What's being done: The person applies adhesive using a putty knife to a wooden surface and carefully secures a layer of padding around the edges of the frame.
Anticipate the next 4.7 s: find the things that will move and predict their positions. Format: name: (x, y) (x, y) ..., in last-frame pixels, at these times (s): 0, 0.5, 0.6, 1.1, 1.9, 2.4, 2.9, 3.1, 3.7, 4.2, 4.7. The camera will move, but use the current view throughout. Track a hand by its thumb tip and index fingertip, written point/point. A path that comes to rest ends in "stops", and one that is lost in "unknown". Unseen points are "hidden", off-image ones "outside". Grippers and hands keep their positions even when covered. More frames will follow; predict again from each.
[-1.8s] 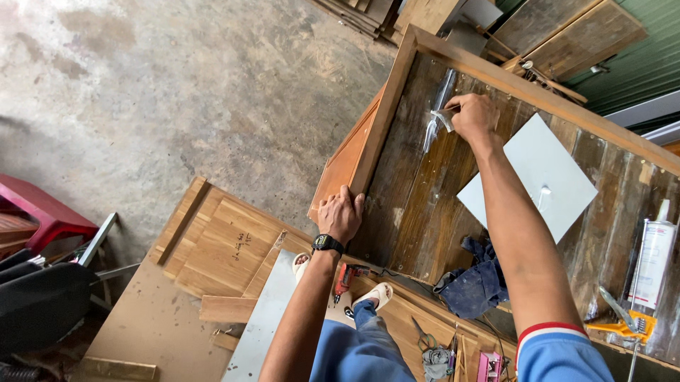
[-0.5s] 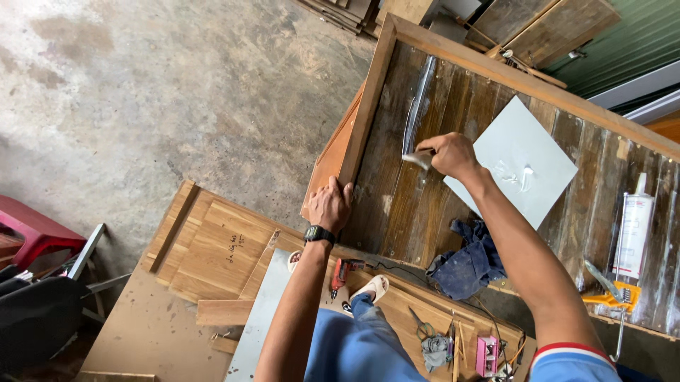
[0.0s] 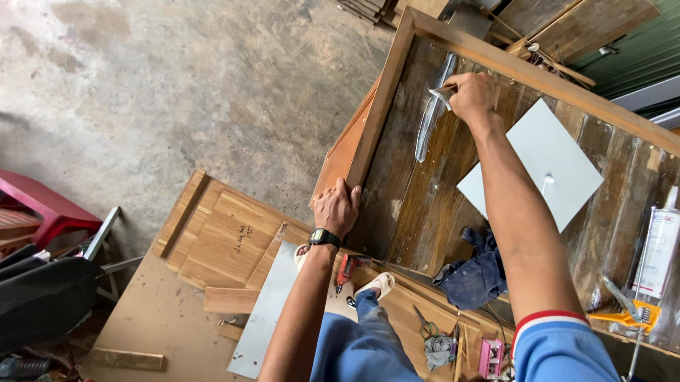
small metal putty knife: (443, 95) (435, 144) (433, 151) (453, 98) (435, 120) (431, 150) (427, 170) (423, 177) (418, 180) (410, 187) (457, 108)
right hand: (458, 97)/(440, 90) (447, 142)/(432, 143) (447, 153)/(429, 154) (467, 99)/(447, 90) (449, 122)/(431, 115) (439, 148)/(424, 146) (432, 167)/(426, 171) (430, 177)/(423, 179) (430, 182)/(416, 183) (426, 192)/(411, 186) (467, 109)/(455, 100)

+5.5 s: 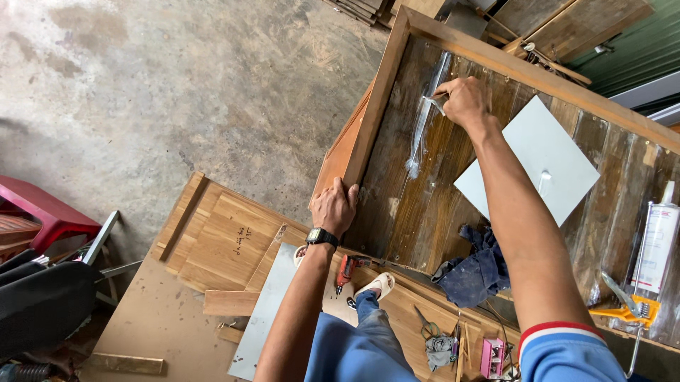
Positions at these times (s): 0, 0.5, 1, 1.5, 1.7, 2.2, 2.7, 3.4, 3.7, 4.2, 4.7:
small metal putty knife: (437, 102) (428, 130) (421, 162) (413, 185) (430, 174) (406, 193) (412, 176) (418, 158) (411, 200) (583, 229) (567, 177)
left hand: (356, 187)/(342, 188) (356, 187)/(342, 188) (357, 187)/(343, 187) (358, 188)/(345, 191) (359, 188)/(345, 192) (359, 187)/(346, 190) (359, 186)/(346, 190) (358, 186)/(344, 190) (359, 186)/(345, 189) (455, 253)/(464, 217) (497, 271)/(517, 236)
right hand: (447, 102)/(433, 99) (440, 135)/(426, 127) (434, 160)/(416, 161) (429, 187)/(416, 190) (437, 181)/(423, 174) (427, 206)/(408, 197) (431, 194)/(412, 187) (435, 169)/(415, 165) (429, 216)/(408, 213) (588, 231)/(585, 220) (586, 174)/(568, 173)

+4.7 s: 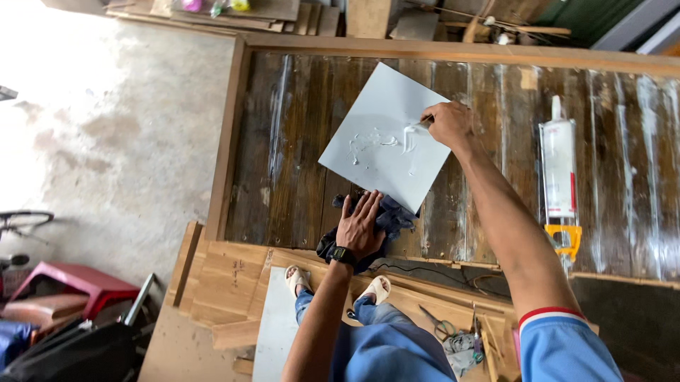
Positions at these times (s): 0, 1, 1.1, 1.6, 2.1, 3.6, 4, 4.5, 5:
small metal putty knife: (422, 125) (423, 151) (394, 160) (287, 168) (286, 164) (278, 172) (272, 191) (275, 179) (275, 174)
left hand: (382, 232)/(382, 193) (385, 227)/(376, 189) (385, 229)/(370, 188) (221, 193)/(206, 186) (223, 186)/(235, 198) (211, 186)/(226, 203) (206, 187)/(222, 204) (212, 188)/(227, 201) (214, 188)/(230, 201)
right hand: (436, 117)/(421, 122) (423, 153)/(418, 140) (395, 160)/(392, 144) (290, 161)/(282, 158) (295, 168)/(286, 167) (288, 176)/(276, 174) (283, 188)/(276, 194) (284, 186)/(272, 184) (279, 170)/(272, 173)

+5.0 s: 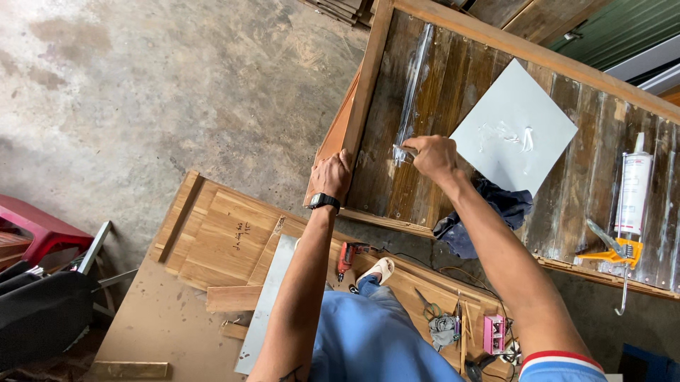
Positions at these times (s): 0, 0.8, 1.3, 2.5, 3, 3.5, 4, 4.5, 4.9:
small metal putty knife: (407, 150) (398, 168) (536, 148) (499, 152) (404, 142) (410, 159) (408, 168) (411, 129) (406, 130)
left hand: (343, 150)/(344, 167) (344, 149)/(345, 167) (346, 158)/(335, 145) (341, 154)/(337, 161) (341, 155)/(337, 164) stops
right hand: (416, 146)/(402, 147) (421, 173)/(399, 174) (539, 150)/(532, 143) (504, 150)/(500, 138) (419, 139)/(405, 139) (422, 158)/(405, 157) (420, 164)/(405, 167) (425, 133)/(404, 131) (417, 132)/(402, 129)

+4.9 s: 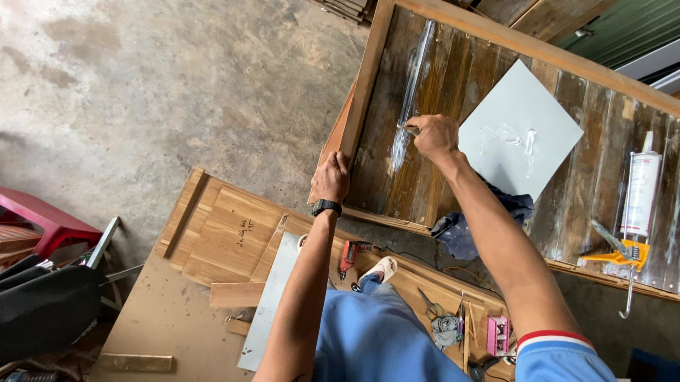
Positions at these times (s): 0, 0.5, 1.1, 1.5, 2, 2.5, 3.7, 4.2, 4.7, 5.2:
small metal putty knife: (409, 128) (405, 155) (417, 145) (413, 113) (405, 141) (396, 173) (559, 162) (551, 138) (538, 136) (545, 175)
left hand: (340, 153)/(341, 167) (340, 153)/(342, 167) (340, 153)/(341, 166) (340, 154)/(341, 167) (341, 153)/(342, 166) (341, 152)/(342, 166) (523, 238)/(520, 192) (510, 229)/(518, 197) stops
right hand: (421, 131)/(405, 128) (418, 152)/(404, 158) (428, 151)/(406, 141) (424, 119)/(407, 111) (407, 136)/(401, 140) (409, 167)/(396, 176) (566, 160)/(563, 156) (564, 135)/(550, 135) (552, 134)/(536, 135) (551, 173)/(541, 165)

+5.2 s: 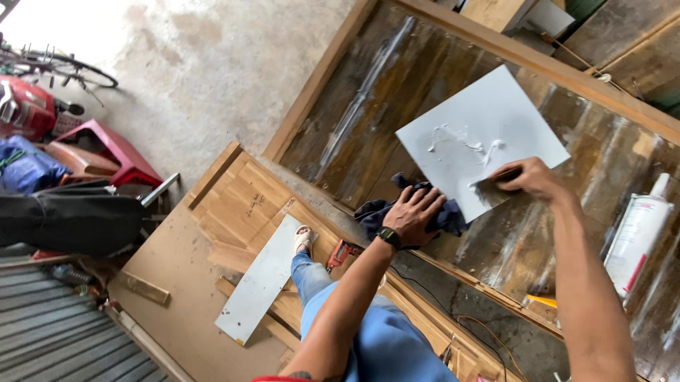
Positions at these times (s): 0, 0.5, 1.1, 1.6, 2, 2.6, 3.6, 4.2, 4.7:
small metal putty knife: (493, 188) (372, 174) (325, 168) (327, 169) (323, 175) (317, 186) (340, 140) (338, 143) (352, 126)
left hand: (440, 231)/(446, 197) (351, 227)/(343, 191) (301, 132)/(306, 134) stops
right hand: (500, 186)/(491, 176) (376, 170)/(379, 159) (334, 170)/(324, 168) (337, 172)/(327, 168) (334, 172)/(322, 172) (327, 182)/(314, 182) (347, 143)/(337, 140) (345, 145)/(336, 141) (356, 133)/(347, 126)

